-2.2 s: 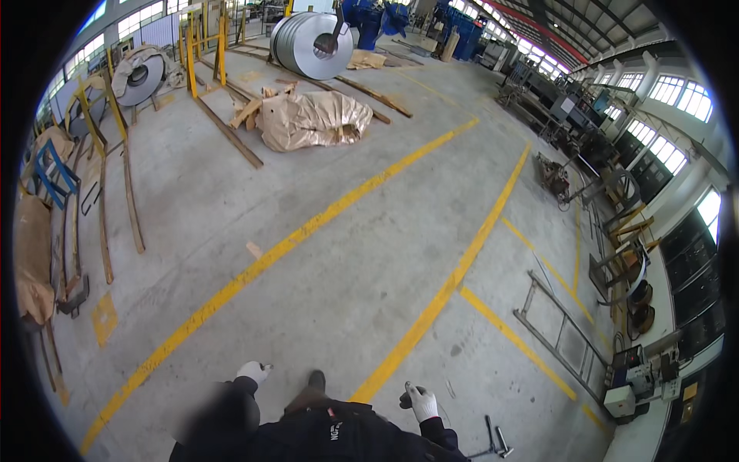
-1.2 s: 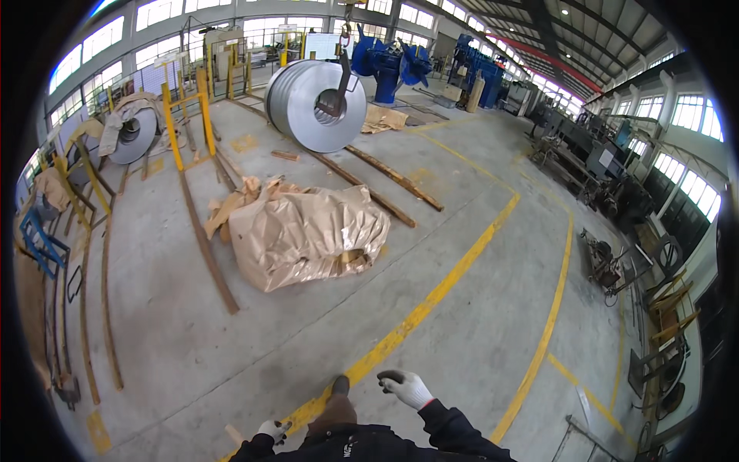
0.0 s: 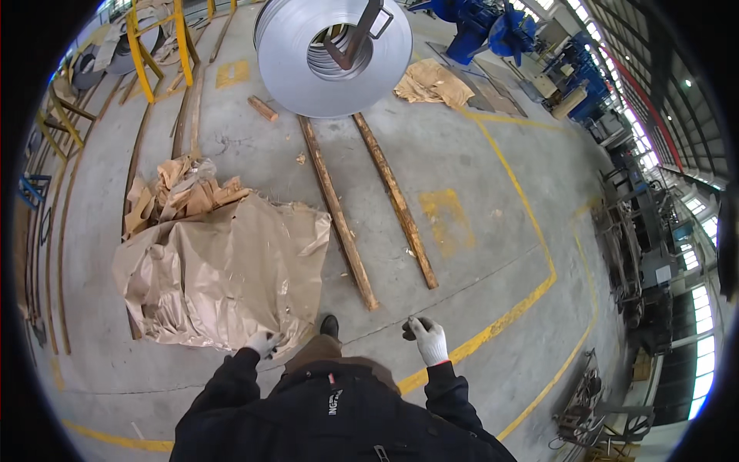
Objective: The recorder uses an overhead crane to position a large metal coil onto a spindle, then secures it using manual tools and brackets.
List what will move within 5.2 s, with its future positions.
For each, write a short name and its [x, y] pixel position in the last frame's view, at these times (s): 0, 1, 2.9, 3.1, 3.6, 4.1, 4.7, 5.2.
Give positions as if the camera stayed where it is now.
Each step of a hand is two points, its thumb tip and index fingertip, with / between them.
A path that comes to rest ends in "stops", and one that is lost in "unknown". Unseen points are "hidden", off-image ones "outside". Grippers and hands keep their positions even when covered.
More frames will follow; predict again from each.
yellow crane remote control: hidden hidden [353, 12] [361, 23] [343, 44] [332, 73] [328, 88] [322, 81]
left hand: [276, 336]/[271, 345] [359, 15]/[350, 16] [374, 15]/[377, 13] [364, 13]/[357, 4] [335, 37]/[337, 42] [326, 69]/[327, 74] [325, 83]/[325, 88] [319, 75]/[319, 81]
right hand: [409, 319]/[403, 323] [420, 61]/[415, 64] [373, 27]/[365, 31] [374, 27]/[364, 30] [373, 47]/[368, 44] [353, 34]/[354, 28] [362, 31]/[364, 39] [363, 30]/[365, 38]

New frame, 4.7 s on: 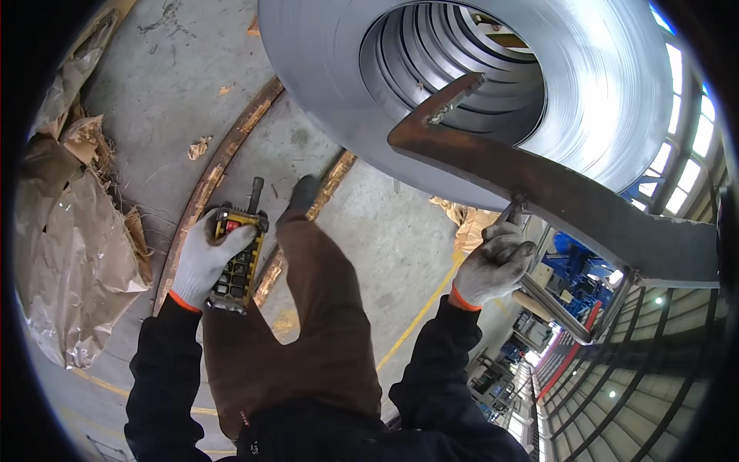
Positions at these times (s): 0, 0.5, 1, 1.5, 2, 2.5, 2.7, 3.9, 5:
steel C-shaped crane hook with handle: [543, 187] [546, 200] [506, 181] [528, 188] [532, 186] [551, 187] [562, 182] [682, 199] [664, 274]
yellow crane remote control: [236, 260] [246, 215] [289, 178] [322, 168] [327, 169] [307, 155] [292, 146] [210, 295] [176, 364]
left hand: [250, 227]/[246, 225] [265, 180]/[259, 182] [306, 153]/[303, 153] [339, 146]/[331, 143] [340, 146]/[332, 143] [324, 127]/[320, 129] [309, 116]/[307, 117] [244, 251]/[236, 239] [198, 336]/[190, 325]
right hand: [534, 248]/[499, 253] [537, 276]/[499, 283] [564, 360]/[522, 331] [601, 342]/[560, 329] [611, 329]/[573, 337] [647, 337]/[607, 348] [670, 329]/[633, 345] [722, 228]/[712, 235] [688, 311]/[666, 329]

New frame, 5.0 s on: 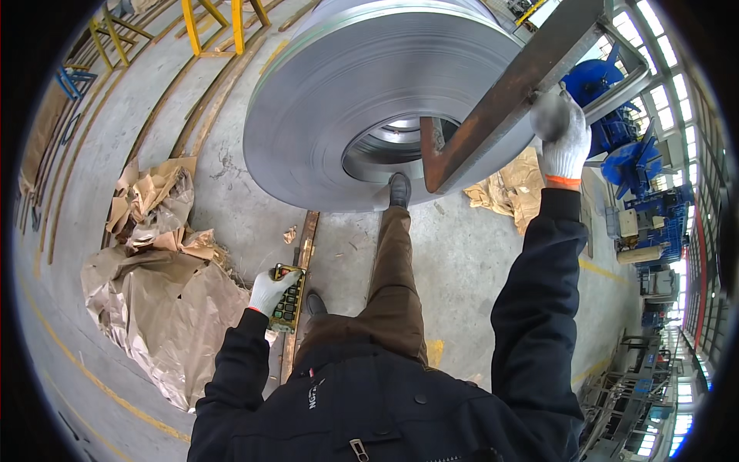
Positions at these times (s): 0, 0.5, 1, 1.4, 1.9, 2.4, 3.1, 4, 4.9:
large steel coil with green strap: [393, 115] [393, 115] [393, 115] [393, 115] [393, 115] [430, 79] [429, 85] [424, 90] [402, 78]
steel C-shaped crane hook with handle: [508, 102] [521, 103] [517, 77] [509, 44] [506, 25] [509, 58] stops
yellow crane remote control: [286, 298] [287, 285] [287, 276] [283, 267] [284, 229] [272, 216] [294, 219] [348, 217] [430, 266]
left hand: [298, 272]/[295, 277] [299, 260]/[295, 267] [297, 252]/[295, 258] [291, 240]/[293, 246] [287, 204]/[289, 209] [268, 191]/[271, 201] [288, 194]/[289, 200] [323, 206]/[332, 196] [453, 264]/[415, 259]
right hand: [570, 93]/[568, 124] [570, 103]/[565, 133] [570, 51]/[564, 77] [566, 12]/[559, 25] outside [587, 42]/[590, 40] [580, 53]/[579, 50] [578, 75]/[569, 59] [542, 49]/[540, 38]

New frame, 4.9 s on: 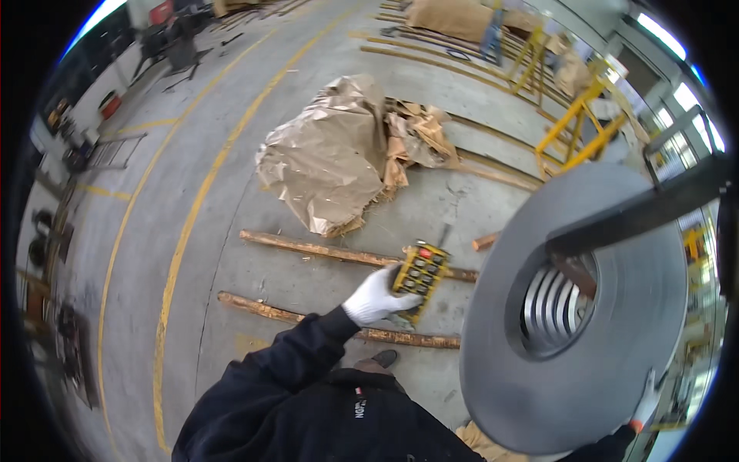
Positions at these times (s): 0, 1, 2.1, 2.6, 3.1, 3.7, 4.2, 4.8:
large steel coil with green strap: [572, 310] [614, 341] [561, 361] [446, 373] [276, 339] [212, 243] [186, 234] [169, 230]
yellow crane remote control: [419, 281] [395, 352] [337, 418] [269, 449] outside outside [248, 433] [244, 413]
left hand: [425, 300]/[423, 270] [395, 361]/[394, 350] [338, 426]/[338, 413] [271, 456]/[270, 445] outside/[248, 459] outside [252, 436]/[249, 432] [249, 414]/[245, 412]
right hand: [660, 376]/[668, 370] [666, 377]/[686, 367] [592, 456]/[610, 426] outside [253, 457]/[231, 461] [143, 391]/[121, 354] [121, 356]/[114, 346] [105, 345]/[101, 338]

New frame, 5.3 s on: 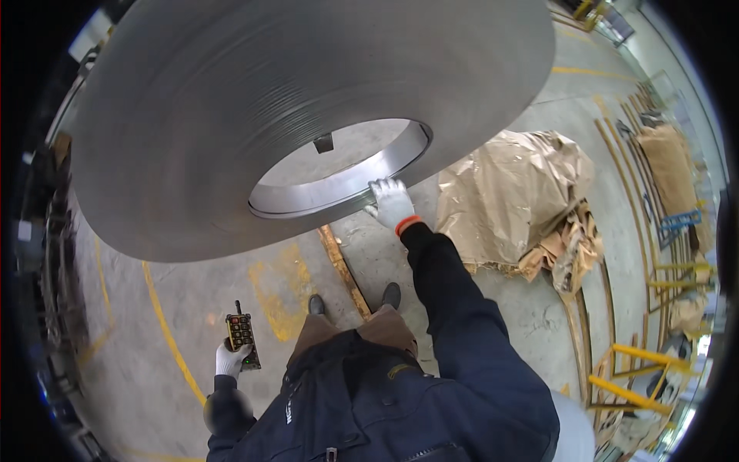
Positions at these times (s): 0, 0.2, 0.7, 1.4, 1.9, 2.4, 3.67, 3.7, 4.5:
large steel coil with green strap: [318, 121] [321, 112] [296, 110] [272, 40] outside outside [278, 47] [274, 47] [256, 37]
yellow crane remote control: [242, 341] [254, 357] [257, 365] [202, 263] [222, 188] [211, 133] stops
left hand: [246, 349]/[242, 341] [261, 365]/[255, 358] [263, 367]/[256, 364] [206, 269]/[204, 270] [220, 194]/[217, 192] [216, 134]/[210, 135] stops
right hand: [366, 206]/[374, 182] [392, 163]/[394, 147] [368, 148]/[368, 122] [236, 154]/[236, 145] outside outside outside outside outside

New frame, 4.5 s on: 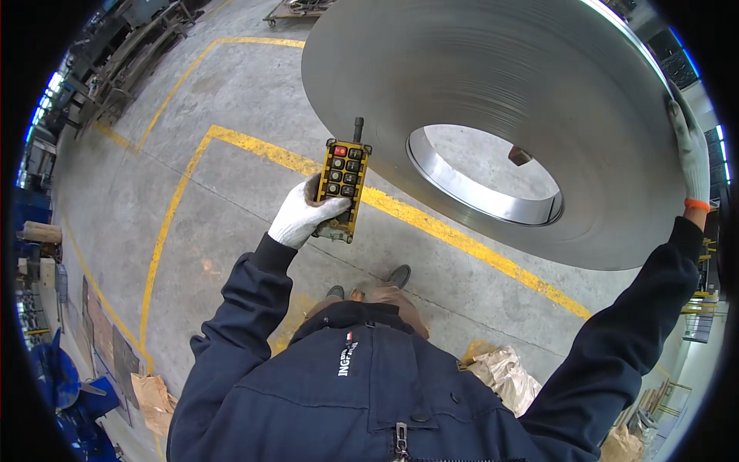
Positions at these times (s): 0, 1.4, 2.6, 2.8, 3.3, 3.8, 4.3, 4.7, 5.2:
large steel coil with green strap: [491, 133] [543, 124] [561, 106] [564, 116] [597, 133] [575, 138] [559, 213] [510, 259] [447, 235]
yellow crane remote control: [342, 189] [299, 188] [368, 211] [376, 213] [382, 213] [387, 207] [377, 217] [387, 220] [383, 232]
left hand: [346, 202]/[341, 182] [302, 187]/[303, 181] [379, 213]/[374, 208] [381, 215]/[375, 210] [388, 217]/[382, 209] [380, 215]/[380, 199] [375, 216]/[379, 204] [387, 226]/[388, 215] [383, 236]/[382, 230]
right hand: [673, 103]/[673, 90] [611, 58]/[637, 48] [619, 76]/[632, 72] [630, 91]/[643, 83] [602, 86]/[625, 68] [569, 83]/[589, 91] [581, 194]/[594, 193] [545, 248]/[558, 246] [452, 228]/[458, 226]

